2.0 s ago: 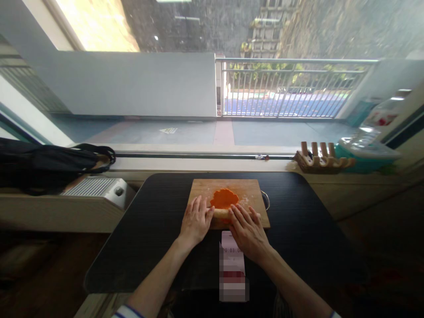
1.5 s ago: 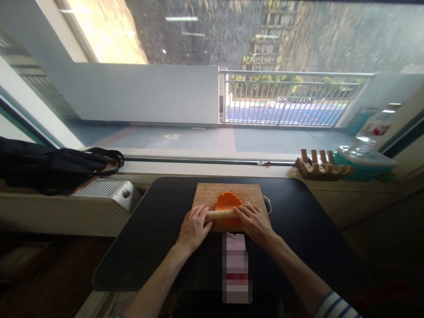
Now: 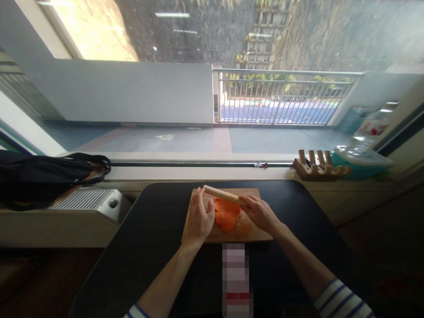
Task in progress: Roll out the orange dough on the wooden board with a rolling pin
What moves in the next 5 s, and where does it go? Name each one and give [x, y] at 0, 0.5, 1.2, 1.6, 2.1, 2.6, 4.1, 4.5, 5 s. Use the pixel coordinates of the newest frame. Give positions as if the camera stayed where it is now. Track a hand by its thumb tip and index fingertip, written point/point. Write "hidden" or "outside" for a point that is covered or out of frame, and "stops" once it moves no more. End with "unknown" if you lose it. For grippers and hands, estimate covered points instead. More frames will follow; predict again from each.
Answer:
wooden rolling pin: [225, 195] [226, 208] [227, 205] [227, 207] [230, 219] [227, 211] [223, 195] [224, 196] [225, 205]
left hand: [210, 200]/[205, 189] [219, 209]/[214, 204] [219, 202]/[212, 192] [219, 200]/[213, 192] [228, 230]/[217, 212] [224, 212]/[213, 198] [213, 178]/[210, 178] [214, 180]/[212, 182] [217, 195]/[212, 188]
right hand: [242, 205]/[236, 198] [238, 208]/[231, 206] [230, 194]/[229, 185] [231, 194]/[230, 187] [241, 218]/[240, 202] [234, 201]/[235, 191] [230, 176]/[231, 178] [231, 179]/[232, 182] [232, 193]/[234, 184]

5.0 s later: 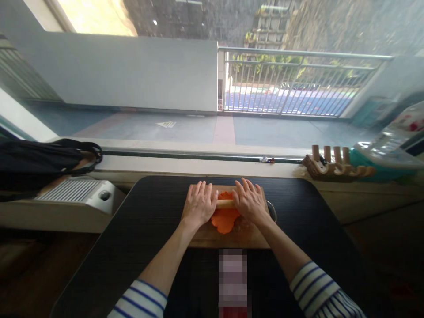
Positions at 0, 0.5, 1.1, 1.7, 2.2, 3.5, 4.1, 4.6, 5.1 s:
wooden rolling pin: [225, 204] [226, 220] [224, 213] [223, 205] [225, 215] [221, 212] [221, 212] [223, 214] [230, 216]
left hand: [217, 193]/[211, 184] [219, 226]/[211, 205] [218, 215]/[208, 199] [215, 199]/[208, 190] [217, 215]/[210, 201] [216, 225]/[212, 225] [217, 225]/[214, 224] [220, 226]/[215, 212] [226, 228]/[216, 209]
right hand: [234, 191]/[237, 181] [239, 223]/[239, 204] [233, 207]/[235, 193] [231, 194]/[234, 183] [237, 209]/[240, 194] [238, 206]/[227, 197] [221, 187]/[216, 180] [228, 189]/[224, 179] [239, 195]/[240, 184]

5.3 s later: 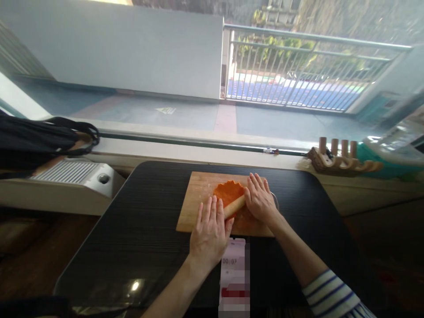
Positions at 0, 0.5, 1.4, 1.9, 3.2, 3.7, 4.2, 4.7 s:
wooden rolling pin: [234, 207] [234, 213] [227, 200] [228, 193] [227, 194] [227, 195] [227, 188] [227, 184]
left hand: [232, 220]/[222, 200] [222, 224]/[217, 211] [215, 192]/[207, 183] [214, 178]/[208, 173] [213, 180]/[209, 176] [211, 181]/[207, 173] [213, 170]/[208, 164] [213, 163]/[210, 162]
right hand: [246, 189]/[248, 178] [255, 204]/[257, 193] [243, 188]/[239, 178] [241, 179]/[239, 172] [242, 182]/[241, 176] [239, 184]/[241, 174] [239, 172]/[239, 169] [239, 165]/[238, 168]

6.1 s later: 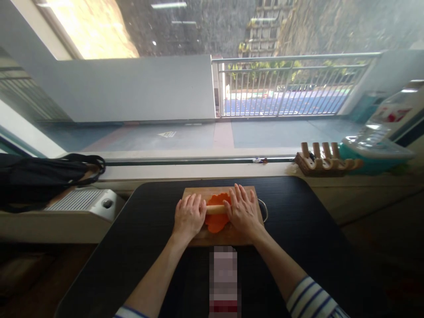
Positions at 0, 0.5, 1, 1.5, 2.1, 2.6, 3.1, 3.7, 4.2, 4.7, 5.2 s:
wooden rolling pin: [215, 209] [216, 216] [217, 209] [221, 202] [224, 203] [223, 200] [221, 195] [225, 202] [221, 193] [223, 198] [225, 204]
left hand: [204, 202]/[202, 196] [205, 218]/[201, 208] [207, 216]/[206, 210] [209, 208]/[207, 201] [210, 209]/[211, 203] [212, 195]/[206, 187] [212, 185]/[208, 183] [215, 199]/[211, 191] [211, 182]/[209, 178] [212, 190]/[210, 185] [214, 203]/[211, 194]
right hand: [226, 201]/[230, 189] [228, 219]/[229, 202] [232, 210]/[228, 202] [234, 204]/[232, 200] [238, 204]/[236, 200] [233, 193]/[232, 186] [231, 185]/[231, 182] [235, 200]/[236, 189] [231, 182]/[230, 180] [232, 189]/[233, 183] [236, 205]/[236, 193]

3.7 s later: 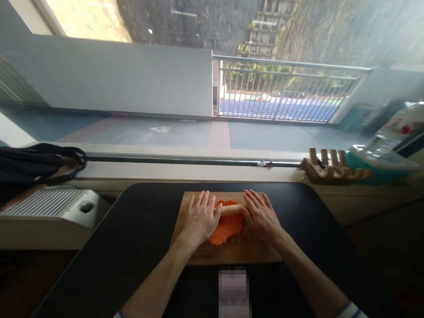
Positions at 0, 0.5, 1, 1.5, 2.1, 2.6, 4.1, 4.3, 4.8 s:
wooden rolling pin: [231, 210] [225, 199] [227, 205] [231, 212] [226, 223] [221, 219] [220, 215] [221, 212] [221, 208]
left hand: [219, 206]/[214, 196] [214, 187]/[211, 181] [215, 196]/[212, 190] [218, 212]/[215, 200] [217, 230]/[212, 220] [211, 219]/[207, 206] [208, 205]/[204, 195] [208, 202]/[204, 191] [211, 193]/[206, 183]
right hand: [243, 208]/[242, 196] [237, 188]/[235, 184] [239, 196]/[238, 188] [244, 214]/[242, 200] [244, 226]/[239, 217] [232, 215]/[232, 198] unknown

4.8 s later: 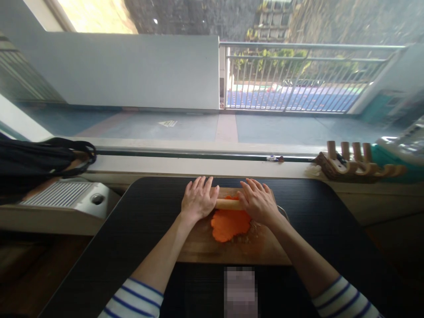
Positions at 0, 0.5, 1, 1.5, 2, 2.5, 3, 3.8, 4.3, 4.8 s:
wooden rolling pin: [228, 204] [231, 201] [231, 197] [230, 203] [230, 219] [229, 223] [227, 217] [227, 206] [229, 224] [229, 224]
left hand: [217, 188]/[212, 178] [219, 181]/[213, 173] [218, 176]/[215, 170] [217, 188]/[213, 180] [218, 220]/[210, 203] [219, 234]/[212, 212] [217, 218]/[209, 201] [216, 192]/[209, 182] [216, 226]/[211, 207] [217, 230]/[211, 210]
right hand: [240, 193]/[241, 182] [242, 187]/[241, 179] [244, 180]/[241, 179] [242, 190]/[241, 181] [244, 215]/[241, 199] [244, 219]/[242, 200] [241, 211]/[240, 196] [240, 194]/[238, 184] [244, 224]/[241, 205] [245, 225]/[241, 208]

